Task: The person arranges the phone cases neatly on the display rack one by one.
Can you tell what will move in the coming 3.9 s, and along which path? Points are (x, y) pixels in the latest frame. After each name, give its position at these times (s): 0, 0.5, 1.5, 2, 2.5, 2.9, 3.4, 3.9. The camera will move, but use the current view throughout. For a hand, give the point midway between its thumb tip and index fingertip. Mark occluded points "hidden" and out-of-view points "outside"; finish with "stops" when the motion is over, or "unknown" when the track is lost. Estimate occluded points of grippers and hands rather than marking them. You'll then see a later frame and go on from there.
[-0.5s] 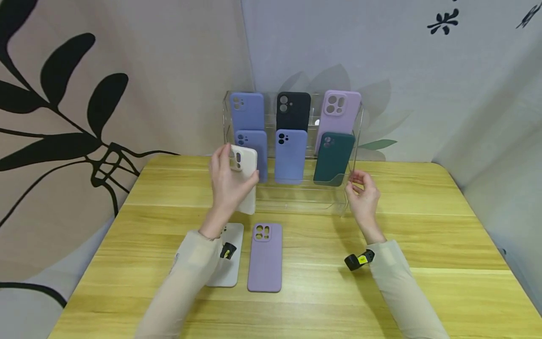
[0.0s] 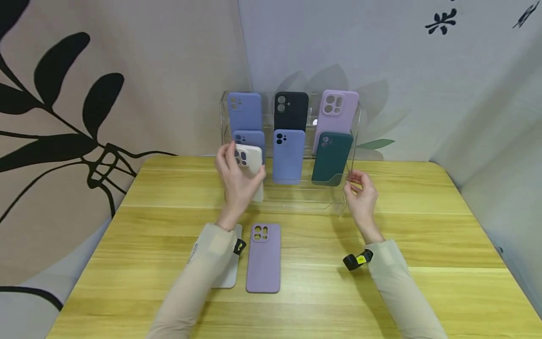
cream phone case: (249, 173) (249, 178) (251, 185) stops
left hand: (243, 154) (244, 161) (246, 168) (244, 169) (230, 181) (225, 201) (223, 220) (225, 229)

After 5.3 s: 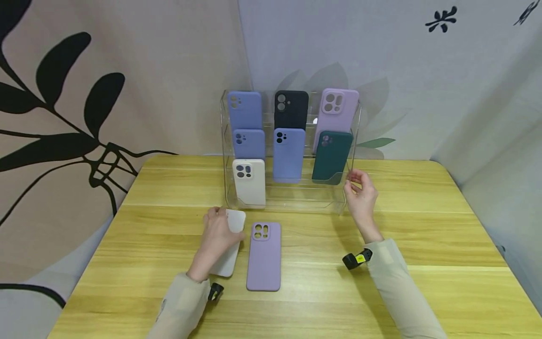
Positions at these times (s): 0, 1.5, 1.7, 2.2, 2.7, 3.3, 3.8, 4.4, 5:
white phone case: (227, 243) (271, 209) (282, 194) (291, 176) (290, 173) (290, 180) (290, 185) stops
left hand: (229, 220) (269, 185) (278, 171) (287, 156) (286, 155) (288, 163) (288, 168) (288, 169) (279, 178)

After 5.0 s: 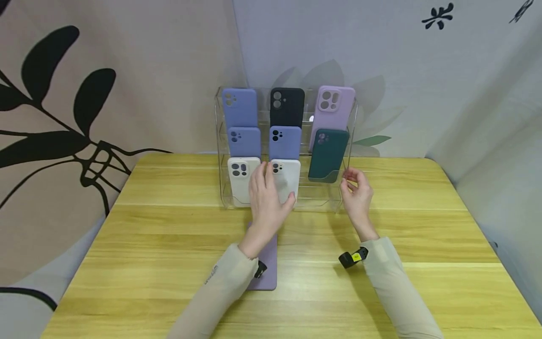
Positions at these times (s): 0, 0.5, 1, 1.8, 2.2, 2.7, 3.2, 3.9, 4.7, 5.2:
lilac phone case: (263, 256) (263, 256) (263, 256) (261, 255) (261, 258) (266, 254) (282, 231) (311, 195) (325, 171) (326, 172)
left hand: (275, 177) (262, 197) (260, 225) (262, 238) (261, 238) (272, 232) (282, 207) (309, 171) (326, 153) (327, 153)

